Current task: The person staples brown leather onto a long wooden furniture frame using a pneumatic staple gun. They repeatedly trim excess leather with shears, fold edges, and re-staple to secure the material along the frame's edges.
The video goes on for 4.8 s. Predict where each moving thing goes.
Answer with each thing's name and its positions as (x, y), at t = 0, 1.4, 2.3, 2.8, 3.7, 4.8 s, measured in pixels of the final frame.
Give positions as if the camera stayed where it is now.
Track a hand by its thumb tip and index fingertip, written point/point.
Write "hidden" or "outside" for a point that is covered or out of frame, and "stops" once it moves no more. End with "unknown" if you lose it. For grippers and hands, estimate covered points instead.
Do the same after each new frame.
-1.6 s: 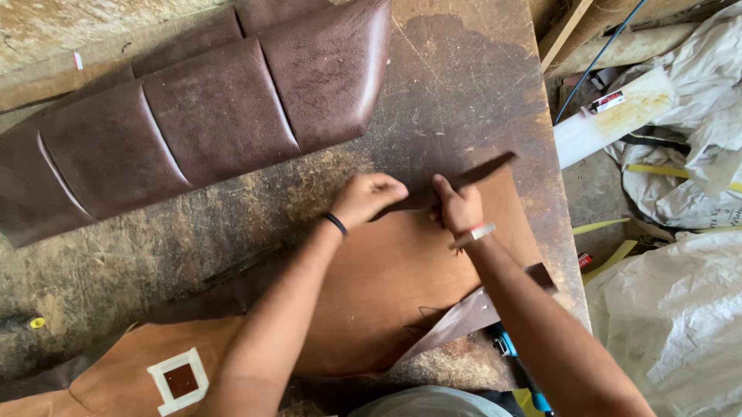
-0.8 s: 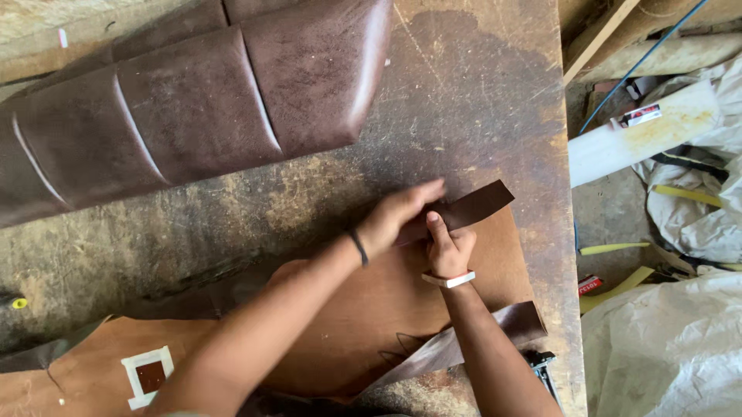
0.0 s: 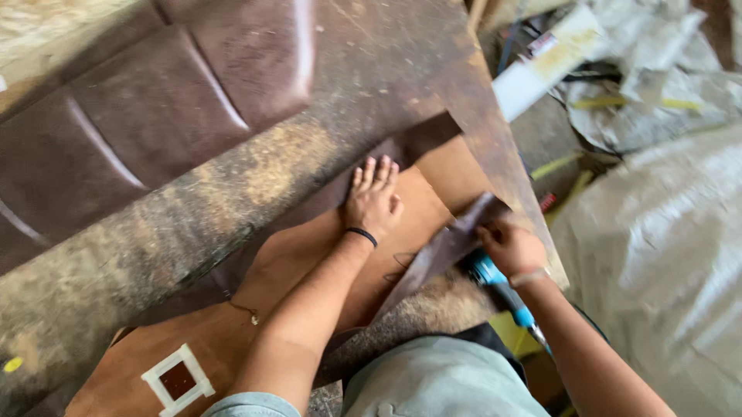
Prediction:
long wooden panel covered in brown leather: (290, 284) (251, 310) (250, 309) (239, 331) (121, 393) (64, 415)
blue pneumatic staple gun: (499, 285) (454, 158) (466, 170) (500, 263) (440, 255) hidden
left hand: (394, 196)/(392, 163) (393, 187)/(395, 172) (379, 182)/(381, 187) (368, 184)/(378, 188) (250, 402)/(257, 384) (166, 395)/(180, 387)
right hand: (479, 231)/(489, 235) (455, 178)/(470, 166) (453, 195)/(477, 185) (494, 293)/(508, 278) (418, 259)/(409, 243) (91, 310)/(69, 275)

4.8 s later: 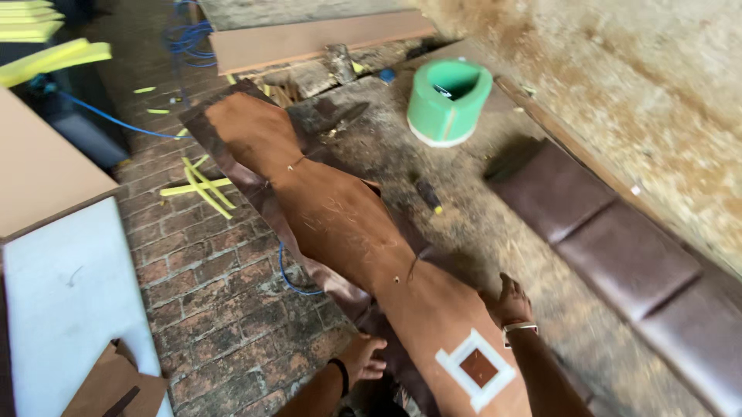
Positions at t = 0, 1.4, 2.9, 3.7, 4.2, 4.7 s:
long wooden panel covered in brown leather: (392, 278) (339, 327) outside outside outside (453, 334)
left hand: (385, 341)/(374, 339) (340, 378)/(353, 362) (402, 311)/(395, 301) (491, 318)/(482, 312) (447, 308)/(453, 306) (369, 296)/(376, 290)
right hand: (476, 287)/(500, 268) outside outside outside outside outside

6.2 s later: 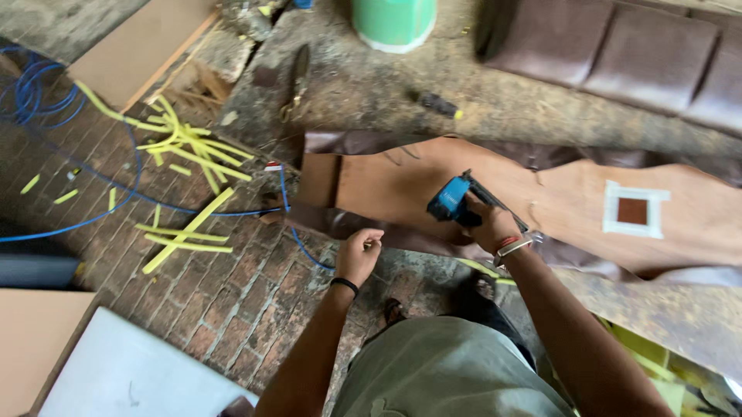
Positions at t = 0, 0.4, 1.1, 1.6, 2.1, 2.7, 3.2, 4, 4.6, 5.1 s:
long wooden panel covered in brown leather: (556, 208) (556, 208) (556, 208) (556, 208) (556, 208) (517, 224) (501, 227) (505, 215) (481, 202) (446, 206)
blue pneumatic staple gun: (466, 206) (448, 189) (438, 191) stops
brass-handled shears: (297, 83) (297, 83) (297, 83) (308, 91) (349, 138) (353, 231) (350, 212) (398, 186) (372, 160) (411, 186)
square tan leather offcut: hidden hidden hidden hidden hidden hidden hidden hidden (321, 108) (245, 136)
left hand: (380, 241)/(382, 232) (340, 231)/(343, 225) (297, 164)/(295, 155) (322, 124)/(314, 117) (347, 172)/(350, 179) (339, 174)/(346, 173) (339, 172)/(339, 175) (344, 143)/(343, 147) (337, 126)/(336, 127) (321, 189)/(318, 175)
right hand: (466, 232)/(467, 195) (460, 197)/(466, 178) (366, 179)/(368, 172) (345, 207)/(351, 201) (337, 194)/(330, 190) (362, 259)/(356, 287) (350, 233)/(351, 255) (403, 222)/(425, 206) (386, 184)/(401, 179) (440, 188)/(437, 174)

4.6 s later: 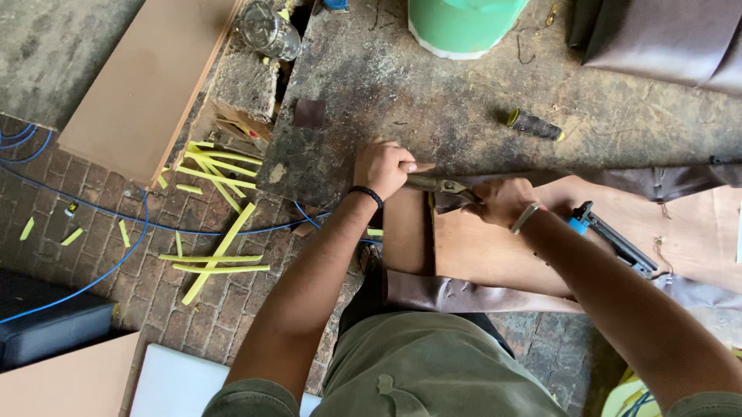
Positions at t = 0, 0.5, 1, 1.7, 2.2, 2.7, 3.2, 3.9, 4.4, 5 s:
long wooden panel covered in brown leather: (603, 237) (553, 239) (559, 205) (553, 209) (518, 206) (515, 206) (562, 210) (591, 253) (583, 261) (593, 258)
brass-handled shears: (446, 186) (509, 220) (438, 207) (451, 212) (465, 257) (430, 278) (429, 269) (436, 331) (416, 317) (411, 258)
square tan leather offcut: (417, 167) (328, 199) stops
left hand: (410, 160)/(408, 161) (401, 234)/(387, 213) (410, 258)/(409, 259) (399, 274)/(394, 274) (400, 304)/(399, 303) (402, 319)/(401, 317) (367, 296)/(352, 291) (401, 275)/(401, 279) (401, 279)/(400, 284) (396, 286)/(387, 285)
right hand: (467, 212)/(478, 200) (543, 219)/(534, 199) (465, 181)/(451, 173) (493, 205)/(482, 189) (492, 246)/(515, 255) (451, 295)/(469, 291) (461, 297)/(478, 304) (445, 381)/(449, 397) (406, 353)/(413, 372) (400, 296)/(407, 312)

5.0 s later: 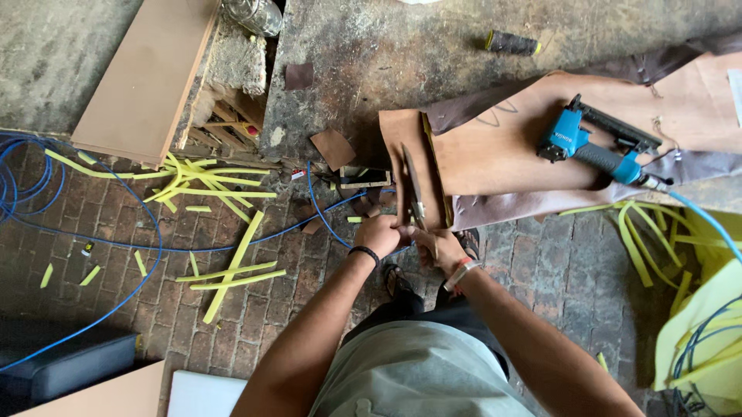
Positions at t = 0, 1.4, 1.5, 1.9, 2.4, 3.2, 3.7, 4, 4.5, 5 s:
long wooden panel covered in brown leather: (591, 139) (558, 106) (558, 115) (570, 110) (602, 113) (623, 124) (637, 135) (637, 136) (646, 142) (654, 165)
blue pneumatic staple gun: (591, 141) (591, 141) (591, 141) (591, 141) (591, 141) (596, 145) (576, 151) (498, 172) (588, 140) (602, 169)
brass-handled shears: (416, 203) (359, 72) stops
left hand: (406, 229)/(397, 233) (376, 220)/(372, 218) (389, 205)/(382, 206) (442, 179)/(433, 179) (456, 172)/(467, 177) (461, 183)/(448, 158) (486, 193)/(461, 153) (492, 195)/(463, 154) (502, 224)/(470, 171) (442, 197)/(442, 189)
right hand: (410, 233)/(421, 250) (368, 129)/(365, 128) (393, 145)/(390, 149) (413, 150)/(433, 162) (443, 166)/(454, 179) (557, 162)/(566, 147) (564, 184)/(580, 161) (506, 191)/(513, 194) (580, 174)/(597, 136) (487, 203)/(491, 177)

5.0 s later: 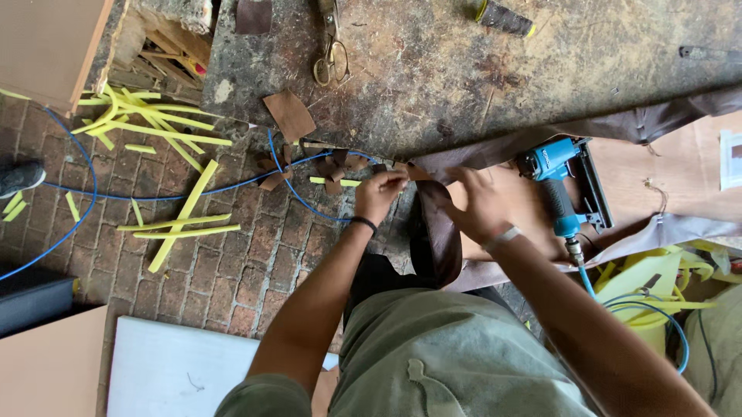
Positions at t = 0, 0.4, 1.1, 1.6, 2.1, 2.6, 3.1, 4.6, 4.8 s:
long wooden panel covered in brown leather: (614, 185) (607, 188) (607, 187) (615, 186) (617, 178) (635, 169) (628, 172) (494, 111) (485, 106)
blue pneumatic staple gun: (566, 183) (566, 183) (566, 183) (566, 183) (567, 168) (519, 157) (476, 150) (511, 125) (511, 125)
left hand: (405, 181)/(406, 173) (415, 170)/(418, 161) (403, 157)/(424, 154) (411, 165)/(435, 157) (428, 151)/(420, 149) (439, 134)/(425, 137) (439, 130)/(427, 130) (375, 205)/(378, 196) (375, 200)/(377, 195)
right hand: (448, 198)/(456, 170) (416, 171)/(426, 151) (431, 172)/(441, 170) (437, 168)/(445, 169) (517, 178)/(532, 165) (510, 175)/(523, 173) (476, 169)/(487, 162) (364, 184)/(355, 186) (356, 181)/(351, 185)

